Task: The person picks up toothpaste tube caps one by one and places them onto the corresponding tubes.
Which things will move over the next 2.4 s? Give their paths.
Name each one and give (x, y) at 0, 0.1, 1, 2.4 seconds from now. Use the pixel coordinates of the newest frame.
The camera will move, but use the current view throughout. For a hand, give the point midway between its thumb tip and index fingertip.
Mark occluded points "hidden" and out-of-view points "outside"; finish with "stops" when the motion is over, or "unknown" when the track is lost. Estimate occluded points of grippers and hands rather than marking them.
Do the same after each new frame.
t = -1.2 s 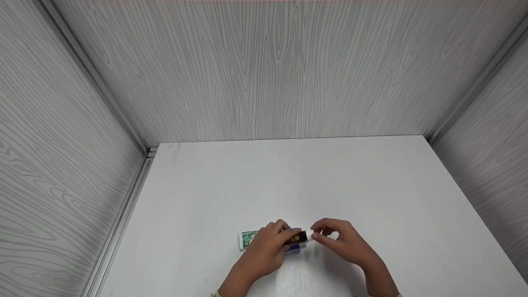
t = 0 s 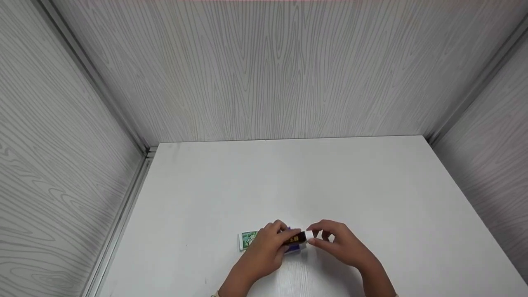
dark brown toothpaste tube: (292, 238) (292, 238) (291, 236) (276, 222)
white toothpaste cap: (309, 235) (309, 235) (308, 232) (291, 219)
left hand: (292, 233) (291, 233) (292, 232) (275, 216)

